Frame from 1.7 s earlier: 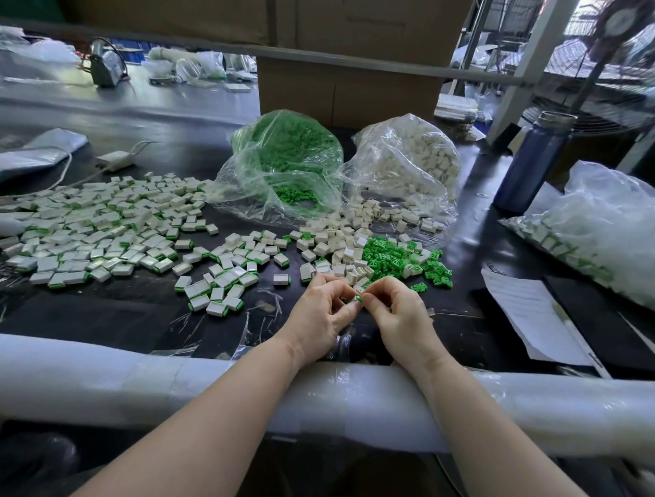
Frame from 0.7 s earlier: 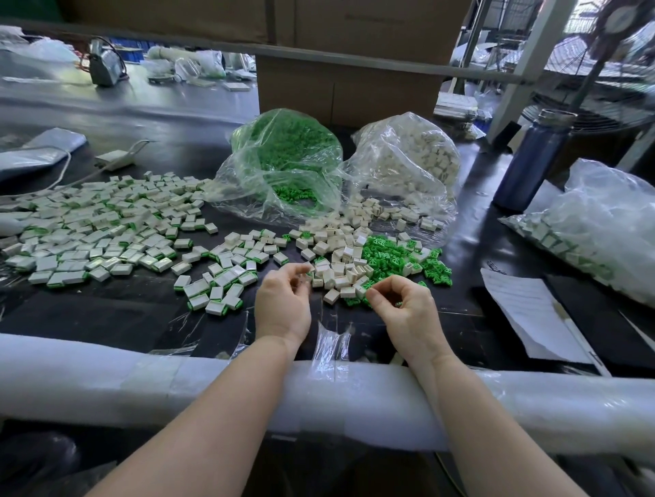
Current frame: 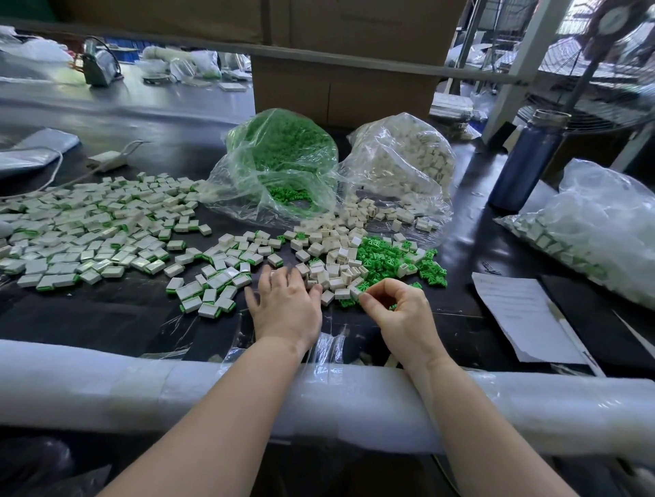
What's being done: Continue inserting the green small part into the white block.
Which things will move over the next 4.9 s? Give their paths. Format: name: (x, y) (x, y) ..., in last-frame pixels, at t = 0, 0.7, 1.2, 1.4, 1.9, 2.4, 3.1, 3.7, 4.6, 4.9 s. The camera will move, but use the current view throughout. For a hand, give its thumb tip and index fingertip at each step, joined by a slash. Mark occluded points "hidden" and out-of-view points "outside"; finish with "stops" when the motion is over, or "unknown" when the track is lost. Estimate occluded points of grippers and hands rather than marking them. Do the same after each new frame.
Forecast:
small white block: hidden hidden hidden hidden hidden (337, 300) (340, 301) (348, 304) (348, 306) (349, 315)
small green insert: hidden hidden hidden hidden hidden hidden (369, 303) (369, 291) (353, 299) (357, 306)
left hand: (314, 279)/(292, 260) (300, 286)/(300, 247) (292, 296)/(308, 249) (298, 286)/(315, 257) (312, 285)/(318, 270) (328, 287)/(317, 273) (350, 301)/(336, 297) (356, 309)/(350, 308) (348, 306)/(352, 300) (351, 313)/(359, 311)
right hand: (357, 292)/(359, 301) (357, 292)/(361, 304) (363, 291)/(365, 300) (361, 296)/(357, 296) (353, 300)/(355, 293) (369, 293)/(367, 290) (366, 298)/(367, 290) (369, 287)/(365, 290) (352, 305)/(351, 302) (353, 316)/(359, 308)

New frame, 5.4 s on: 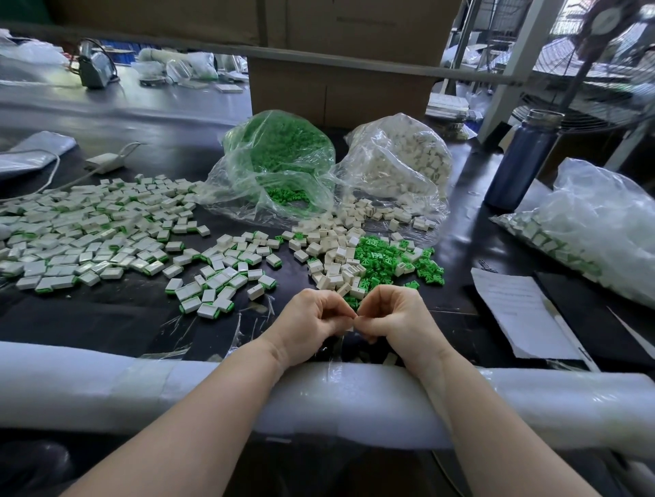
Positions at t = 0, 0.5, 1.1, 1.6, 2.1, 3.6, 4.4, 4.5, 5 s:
small white block: (351, 323) (350, 304) (348, 310) (340, 305) hidden hidden (345, 302) (344, 301) (281, 276)
small green insert: (355, 302) (356, 299) (351, 301) (347, 303) hidden hidden (350, 301) (349, 300) (286, 274)
left hand: (352, 322)/(357, 319) (350, 302)/(353, 301) (348, 304)/(352, 313) (345, 307)/(353, 305) (351, 309)/(364, 302) (355, 316)/(367, 313) (353, 304)/(355, 303) (353, 303)/(355, 301) (285, 272)/(281, 259)
right hand: (352, 325)/(359, 317) (356, 294)/(357, 297) (348, 306)/(351, 313) (345, 304)/(350, 309) (343, 296)/(334, 307) (346, 302)/(341, 314) (351, 296)/(354, 300) (351, 295)/(354, 300) (374, 285)/(375, 288)

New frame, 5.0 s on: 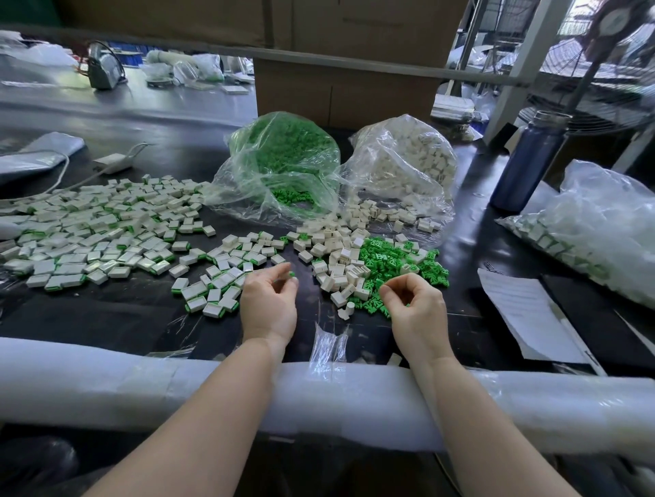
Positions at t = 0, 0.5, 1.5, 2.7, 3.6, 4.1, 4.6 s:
small white block: (339, 299) (339, 299) (346, 305) (341, 297) (348, 305) (349, 315) (352, 321)
small green insert: hidden hidden (367, 291) (361, 295) (355, 301) (355, 303) (355, 312)
left hand: (290, 273)/(285, 260) (310, 287)/(305, 266) (345, 304)/(341, 299) (343, 294)/(344, 286) (351, 308)/(353, 298) (350, 313)/(354, 312) (350, 318)/(355, 317)
right hand: (378, 286)/(379, 289) (378, 300)/(378, 298) (378, 291)/(361, 275) (364, 293)/(361, 290) (353, 304)/(356, 306) (353, 315)/(359, 306) (355, 319)/(360, 312)

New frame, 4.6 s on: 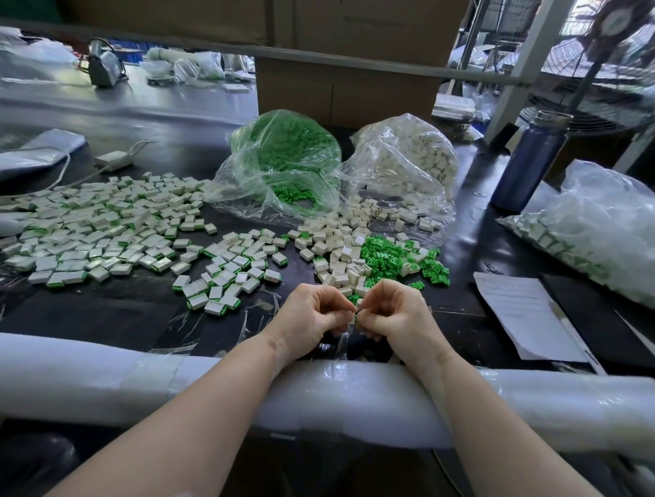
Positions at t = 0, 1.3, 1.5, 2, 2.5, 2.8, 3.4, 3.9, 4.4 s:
small white block: (353, 319) (354, 313) (355, 312) (356, 305) (351, 304) hidden hidden hidden hidden
left hand: (352, 316)/(356, 314) (353, 308)/(356, 312) (354, 311)/(358, 315) (357, 302)/(363, 301) (353, 303)/(359, 299) (358, 304)/(365, 301) (357, 313)/(369, 309) (356, 316)/(370, 310) (354, 309)/(365, 306)
right hand: (356, 317)/(361, 310) (354, 305)/(356, 313) (356, 307)/(358, 314) (355, 299)/(359, 305) (360, 290)/(357, 294) (351, 292)/(341, 309) (348, 300)/(337, 309) (350, 302)/(340, 314) (348, 296)/(337, 309)

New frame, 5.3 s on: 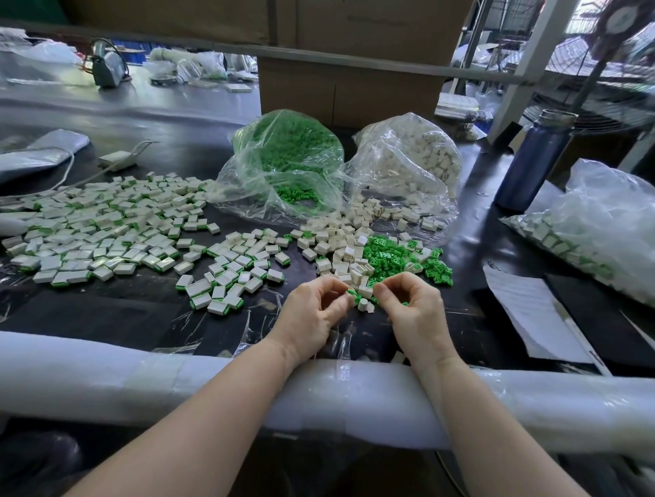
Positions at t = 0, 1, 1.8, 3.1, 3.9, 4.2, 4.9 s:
small white block: hidden (335, 284) (350, 296) (355, 303) (354, 306) (355, 315) (354, 303)
small green insert: hidden (394, 306) (375, 296) (362, 298) stops
left hand: (351, 295)/(354, 295) (333, 288)/(335, 265) (355, 295)/(356, 290) (355, 304)/(359, 295) (353, 303)/(362, 296) (355, 313)/(365, 309) (353, 297)/(362, 300)
right hand: (372, 284)/(373, 292) (391, 296)/(396, 295) (372, 286)/(374, 288) (362, 297)/(364, 294) (360, 303)/(358, 293) (357, 311)/(362, 302) (360, 298)/(361, 301)

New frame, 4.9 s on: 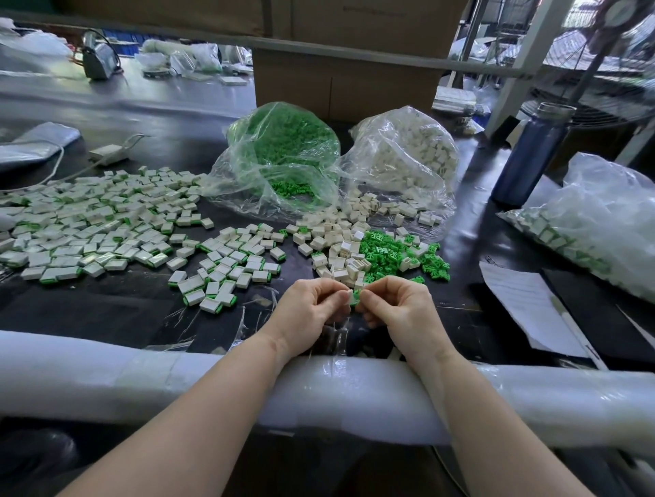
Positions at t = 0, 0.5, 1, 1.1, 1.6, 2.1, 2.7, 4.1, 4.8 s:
left hand: (350, 293)/(359, 296) (354, 299)/(362, 293) (347, 298)/(356, 294) (351, 296)/(359, 292) (355, 309)/(365, 304) (355, 310)/(366, 305) (357, 300)/(356, 300) (302, 281)/(278, 267) (326, 289)/(329, 271)
right hand: (357, 294)/(357, 297) (353, 295)/(358, 301) (354, 287)/(355, 289) (353, 285)/(344, 290) (348, 297)/(339, 306) (350, 297)/(342, 309) (352, 295)/(356, 297) (395, 282)/(392, 286) (390, 292)/(391, 284)

